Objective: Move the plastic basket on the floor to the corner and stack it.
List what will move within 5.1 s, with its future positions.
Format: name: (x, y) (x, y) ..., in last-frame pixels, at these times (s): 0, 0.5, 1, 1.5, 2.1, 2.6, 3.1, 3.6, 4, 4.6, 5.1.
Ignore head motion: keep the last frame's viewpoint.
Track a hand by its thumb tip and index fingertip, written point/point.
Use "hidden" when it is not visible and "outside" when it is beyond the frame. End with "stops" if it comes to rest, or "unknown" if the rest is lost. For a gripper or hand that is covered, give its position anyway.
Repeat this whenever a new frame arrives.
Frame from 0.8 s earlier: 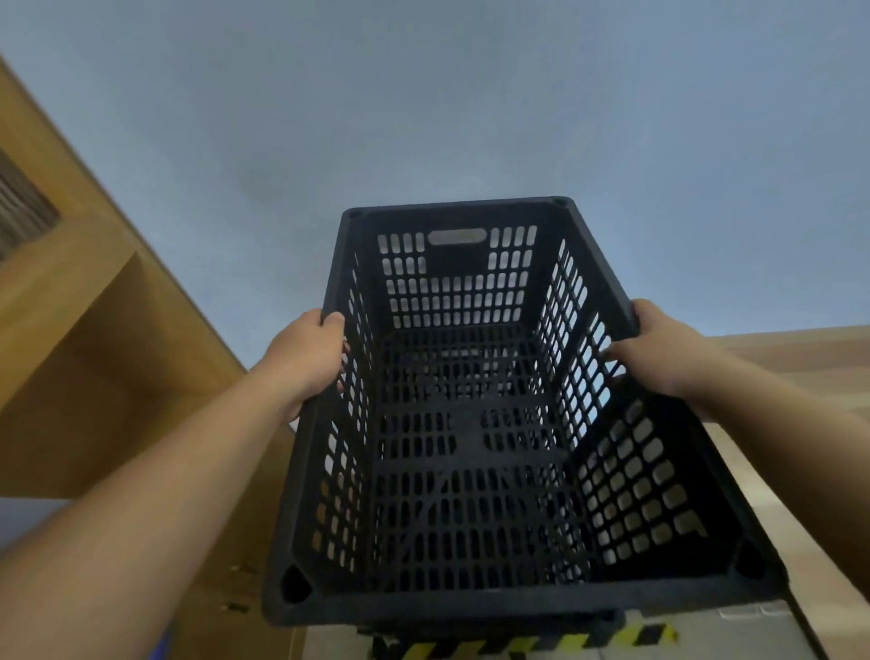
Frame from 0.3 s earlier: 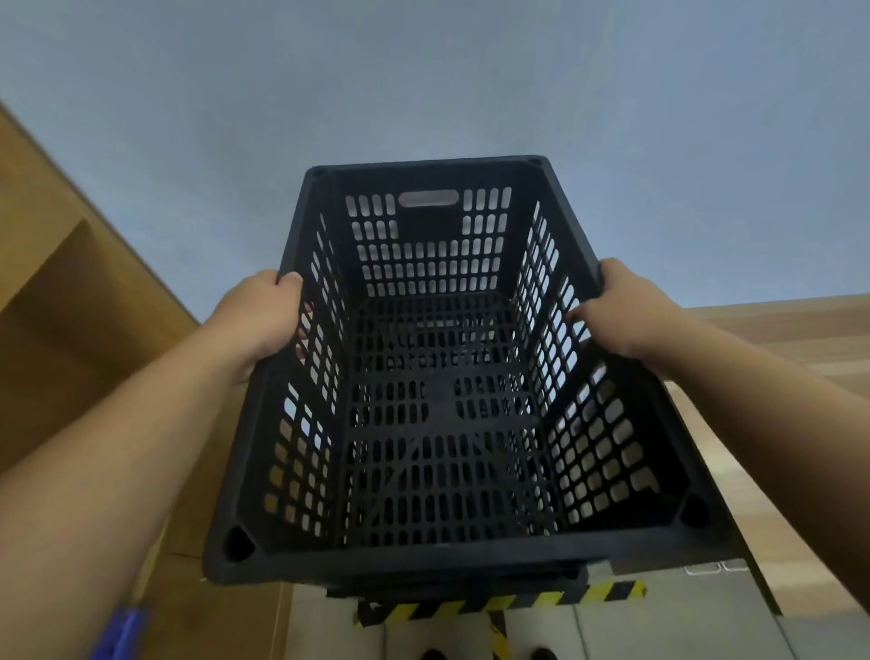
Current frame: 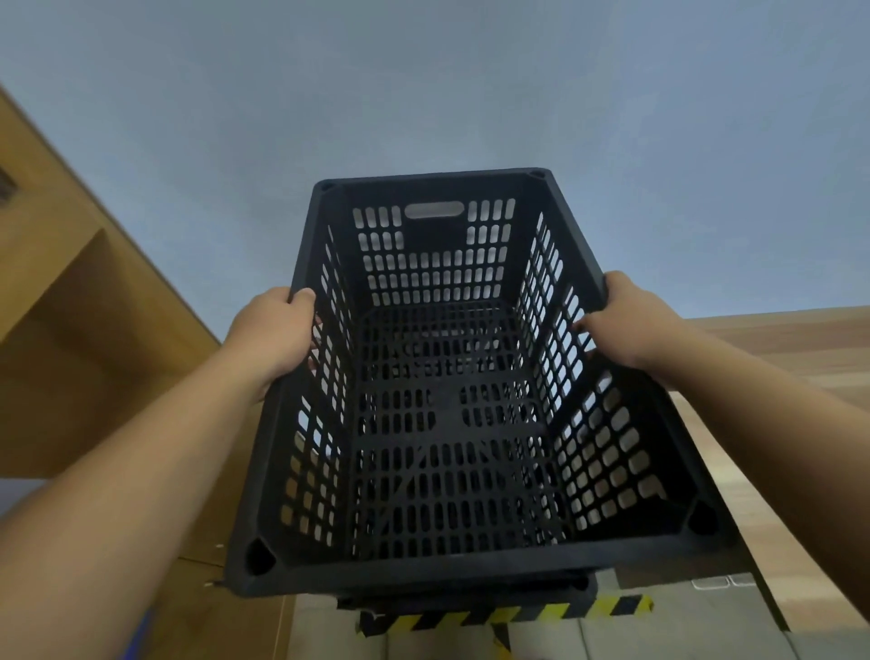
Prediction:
stack of black plastic baskets: (455, 406) (458, 415) (455, 409) (459, 411) (458, 420) (457, 431) (479, 441) (514, 454) (501, 449) (479, 461) (500, 453)
left hand: (307, 282)/(316, 313) (310, 294)/(322, 325) (312, 293)/(323, 318) (319, 290)/(331, 315) (311, 300)/(330, 331) (307, 308)/(334, 344) (321, 352)/(338, 370) (355, 388)/(326, 393) (348, 318)/(299, 259) (351, 271)/(328, 236) (351, 292)/(320, 261)
right hand: (591, 320)/(594, 298) (600, 331)/(603, 314) (602, 333)/(604, 319) (603, 327)/(606, 314) (602, 338)/(607, 324) (615, 356)/(634, 344) (623, 325)/(637, 298) (638, 311)/(654, 283) (673, 419)/(721, 362) (665, 495)/(703, 431) (741, 449)/(775, 378)

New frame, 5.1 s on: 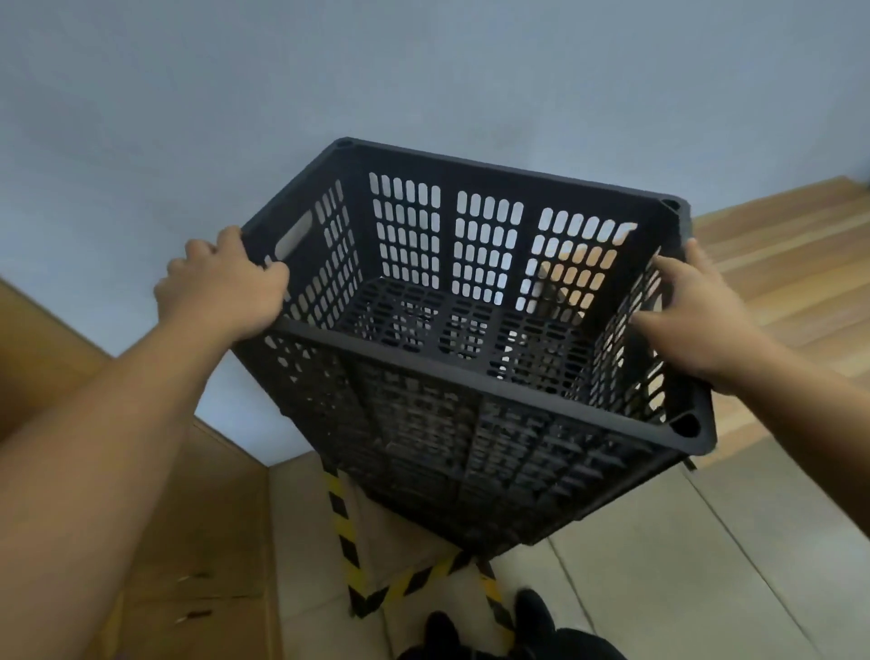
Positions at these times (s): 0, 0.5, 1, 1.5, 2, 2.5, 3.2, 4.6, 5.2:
stack of black plastic baskets: (455, 374) (474, 352) (480, 317) (487, 310) (480, 305) (469, 317) (483, 321) (481, 313) (473, 317)
left hand: (277, 257)/(234, 234) (291, 283)/(223, 266) (312, 296)/(228, 287) (339, 298)/(255, 298) (266, 320)/(247, 275) (241, 329)/(223, 279) (266, 333)/(218, 290) (265, 318)/(274, 319) (265, 314)/(274, 321)
right hand: (638, 316)/(650, 257) (622, 242)/(614, 199) (584, 189)/(568, 153) (587, 175)/(572, 134) (639, 227)/(609, 198) (634, 246)/(610, 219) (645, 239)/(634, 237) (638, 206)/(631, 217) (634, 210)/(616, 225)

